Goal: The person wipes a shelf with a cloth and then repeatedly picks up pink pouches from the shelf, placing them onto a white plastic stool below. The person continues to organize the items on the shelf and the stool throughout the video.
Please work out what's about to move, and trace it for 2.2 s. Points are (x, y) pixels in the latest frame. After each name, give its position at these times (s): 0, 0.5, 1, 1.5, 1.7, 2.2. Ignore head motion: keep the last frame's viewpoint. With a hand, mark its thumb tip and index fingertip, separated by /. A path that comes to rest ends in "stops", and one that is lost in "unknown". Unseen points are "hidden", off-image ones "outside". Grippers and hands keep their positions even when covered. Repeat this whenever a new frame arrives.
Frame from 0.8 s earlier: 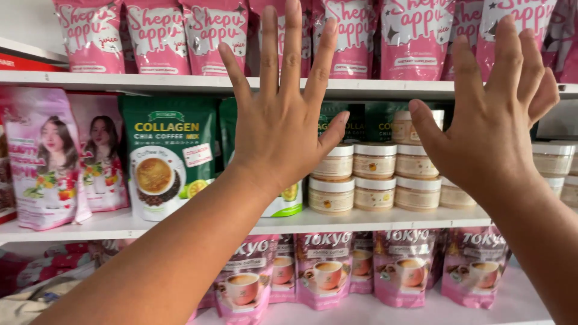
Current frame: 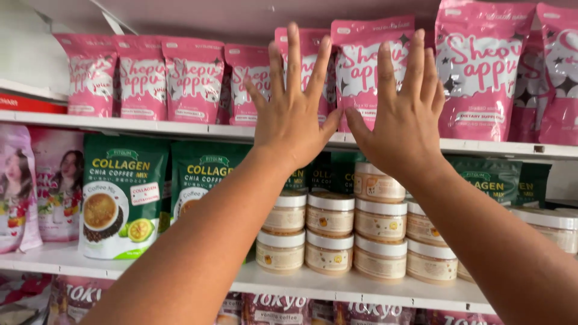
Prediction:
pink Shepu Appu pouch: (304, 77) (304, 77) (304, 77) (304, 77) (314, 79) (320, 78)
left hand: (343, 115)/(324, 38) (338, 116)/(312, 41) (319, 120)/(315, 53) (315, 126)/(292, 68) (323, 126)/(286, 74) (325, 116)/(290, 89)
right hand: (349, 111)/(387, 45) (352, 101)/(384, 44) (342, 108)/(375, 49) (343, 117)/(385, 52) (344, 115)/(393, 50) (352, 107)/(407, 57)

